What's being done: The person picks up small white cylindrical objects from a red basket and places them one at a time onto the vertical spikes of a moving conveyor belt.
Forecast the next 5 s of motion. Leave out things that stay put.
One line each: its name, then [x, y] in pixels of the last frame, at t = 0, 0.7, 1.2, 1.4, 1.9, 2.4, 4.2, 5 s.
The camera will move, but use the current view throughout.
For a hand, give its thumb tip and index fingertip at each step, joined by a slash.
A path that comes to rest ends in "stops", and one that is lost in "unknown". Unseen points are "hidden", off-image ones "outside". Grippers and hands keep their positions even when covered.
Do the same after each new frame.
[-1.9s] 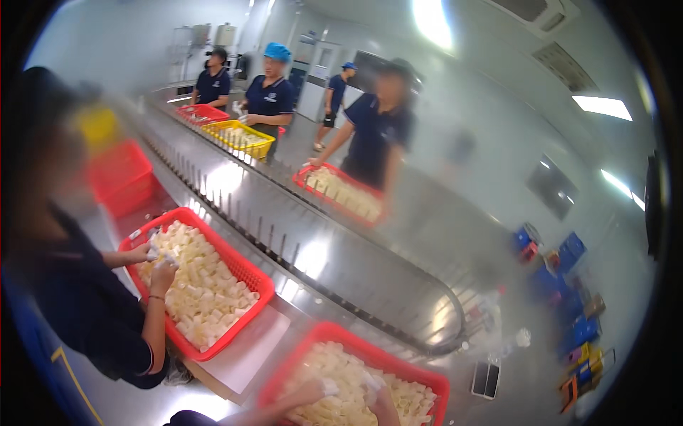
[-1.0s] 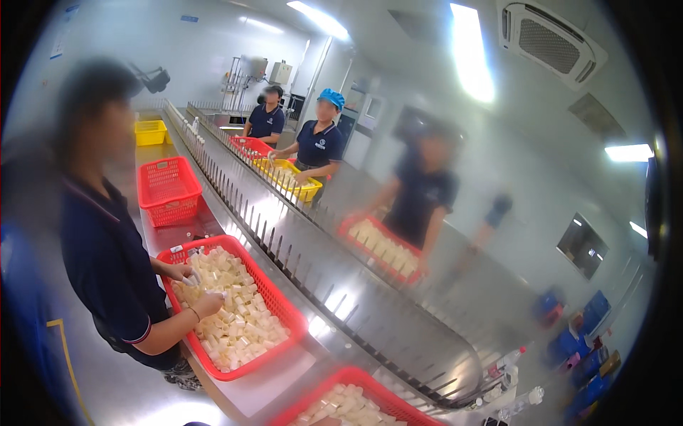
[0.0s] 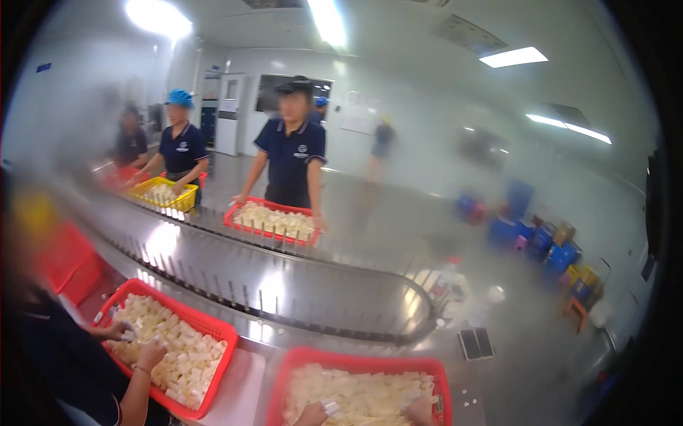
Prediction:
handful of small white cylindrical caps: hidden hidden hidden hidden hidden hidden [248, 359] [195, 304]
handful of small white cylindrical caps: hidden hidden hidden hidden hidden hidden [335, 412] outside
left hand: [331, 408]/[325, 406] [329, 407]/[328, 409] [330, 413]/[330, 412] [332, 414]/[331, 414] [343, 414]/[340, 411] [337, 418]/[333, 410] [246, 345]/[250, 346] [197, 307]/[197, 295]
right hand: [406, 397]/[406, 393] [342, 416]/[338, 415] [346, 414]/[341, 412] [344, 411]/[340, 410] [340, 408]/[333, 405] [363, 411]/[354, 409] [337, 408]/[330, 402] outside

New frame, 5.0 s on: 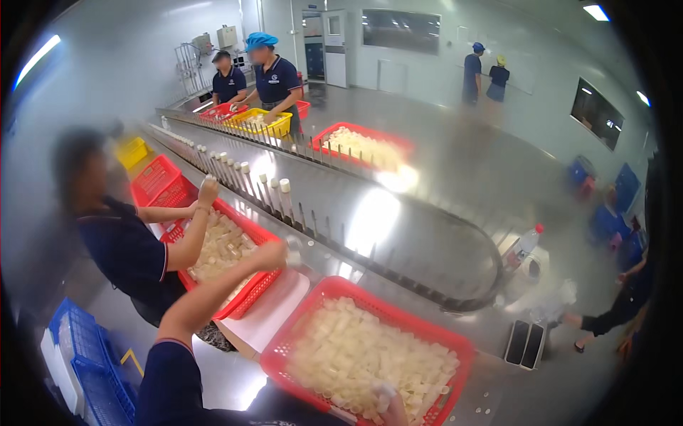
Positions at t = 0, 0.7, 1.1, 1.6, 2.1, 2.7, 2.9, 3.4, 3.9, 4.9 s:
handful of small white cylindrical caps: [292, 255] hidden hidden [242, 270] [232, 273] [256, 258] [264, 253] [284, 240] [272, 225] [392, 203]
handful of small white cylindrical caps: [383, 398] [363, 393] [371, 373] [340, 279] [307, 174] [347, 210] [380, 240] hidden hidden [411, 340]
left hand: [294, 258]/[296, 246] [280, 161]/[277, 159] [298, 174]/[297, 171] [247, 252]/[259, 250] [235, 266]/[243, 263] [322, 193]/[321, 187] [338, 203]/[339, 197] [296, 235]/[295, 241] [279, 230]/[285, 219] [385, 209]/[392, 204]
right hand: [376, 390]/[373, 386] [371, 389]/[369, 383] [384, 359]/[381, 352] [331, 191]/[334, 187] [309, 183]/[312, 177] [344, 214]/[346, 208] [368, 236]/[374, 232] [368, 211]/[367, 202] [382, 215]/[380, 211] [421, 338]/[422, 331]

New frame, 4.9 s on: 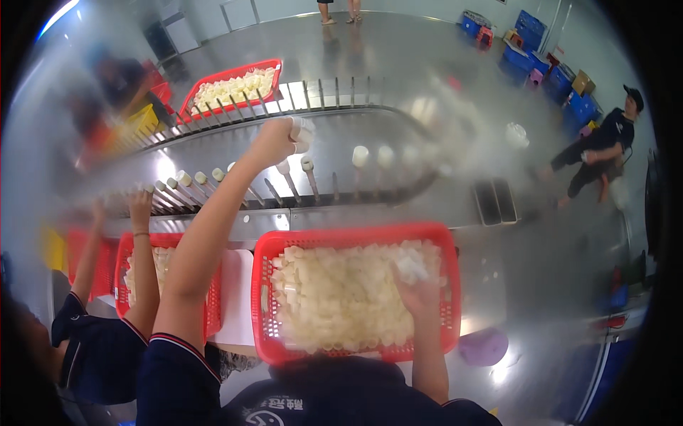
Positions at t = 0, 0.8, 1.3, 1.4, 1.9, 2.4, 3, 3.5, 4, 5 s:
handful of small white cylindrical caps: [302, 136] hidden hidden hidden hidden [333, 156] [385, 193] [311, 183] hidden hidden
handful of small white cylindrical caps: [411, 266] [468, 203] hidden hidden hidden [444, 244] [416, 141] [420, 162] hidden hidden
left hand: [297, 148]/[303, 137] [410, 158]/[408, 152] [374, 288]/[374, 284] [375, 293]/[375, 290] [405, 287]/[401, 289] [341, 160]/[332, 158] [392, 190]/[386, 181] [325, 184]/[314, 173] [320, 146]/[320, 144] [331, 258]/[332, 259]
right hand: [421, 260]/[417, 250] [465, 202]/[471, 189] [377, 150]/[368, 142] [384, 153]/[379, 148] [464, 251]/[463, 247] [440, 245]/[437, 241] [410, 141]/[411, 131] [412, 168]/[415, 156] [377, 273]/[373, 253] [378, 259]/[377, 252]

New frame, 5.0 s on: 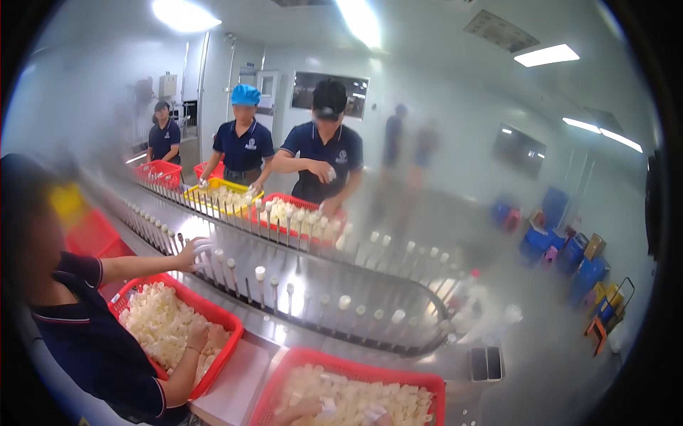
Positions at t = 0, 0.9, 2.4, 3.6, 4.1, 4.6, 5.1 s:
handful of small white cylindrical caps: hidden [231, 262] [346, 335] hidden hidden [294, 402] [258, 297]
handful of small white cylindrical caps: hidden outside [384, 355] [360, 405] [375, 404] [326, 411] [342, 410]
left hand: [326, 396]/[326, 397] [237, 267]/[228, 259] [353, 339]/[356, 327] [318, 295]/[310, 283] [376, 304]/[373, 299] [303, 404]/[308, 395] [264, 300]/[262, 286]
right hand: [371, 411]/[371, 405] outside [368, 361]/[375, 343] [360, 405]/[357, 393] [377, 398]/[372, 391] [324, 407]/[316, 394] [340, 405]/[338, 397]

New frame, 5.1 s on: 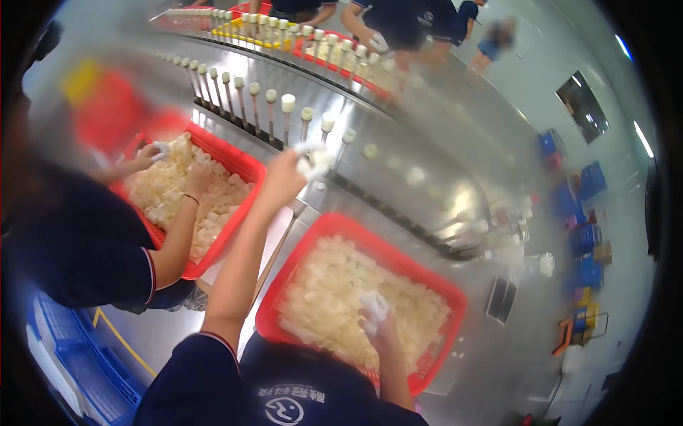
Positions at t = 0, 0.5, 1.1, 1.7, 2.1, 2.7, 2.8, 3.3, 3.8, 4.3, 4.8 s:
handful of small white cylindrical caps: [315, 162] [334, 166] [357, 172] hidden hidden hidden hidden [346, 213] [350, 240] [354, 266] [359, 184]
handful of small white cylindrical caps: [374, 309] [442, 189] [486, 259] [484, 282] [509, 240] hidden hidden hidden [455, 281] [467, 223] [424, 323]
left hand: [323, 168]/[322, 148] [415, 172]/[414, 164] [373, 178]/[371, 164] [405, 222]/[408, 208] [371, 318]/[370, 310] [358, 311]/[361, 301] [354, 305]/[359, 293] [359, 217]/[354, 203] [382, 155]/[375, 151] [351, 242]/[365, 245] [373, 190]/[363, 175]
right hand: [374, 303]/[372, 292] [442, 198]/[442, 186] [484, 252]/[482, 247] [490, 275]/[482, 262] [504, 239]/[508, 230] [510, 256]/[515, 250] [513, 256]/[518, 251] [513, 273]/[515, 268] [451, 276]/[454, 268] [462, 219]/[470, 206] [433, 317]/[430, 313]

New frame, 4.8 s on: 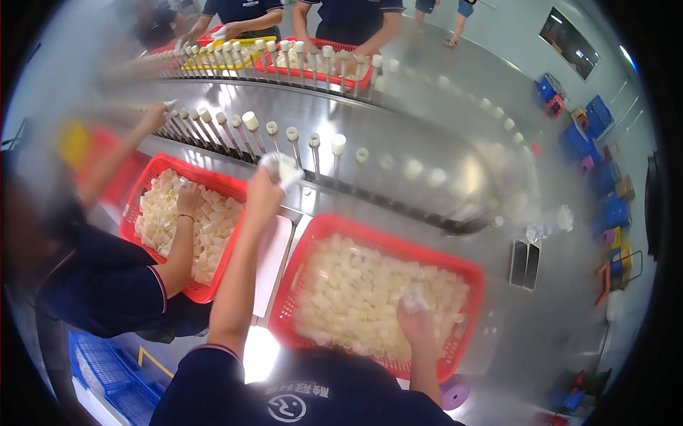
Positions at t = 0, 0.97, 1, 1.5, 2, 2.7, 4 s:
handful of small white cylindrical caps: [284, 170] hidden hidden hidden [337, 277] [330, 218] [403, 296]
handful of small white cylindrical caps: [415, 301] [430, 193] [431, 183] [449, 188] hidden hidden [446, 300]
left hand: [296, 172]/[288, 161] [342, 303]/[342, 298] [345, 303]/[345, 299] [342, 292]/[342, 290] [333, 268]/[342, 259] [332, 218]/[337, 199] [411, 288]/[411, 285]
right hand: [424, 293]/[421, 289] [413, 210]/[424, 190] [415, 195]/[426, 176] [440, 196]/[451, 178] [367, 315]/[377, 294] [383, 302]/[382, 279] [440, 307]/[439, 290]

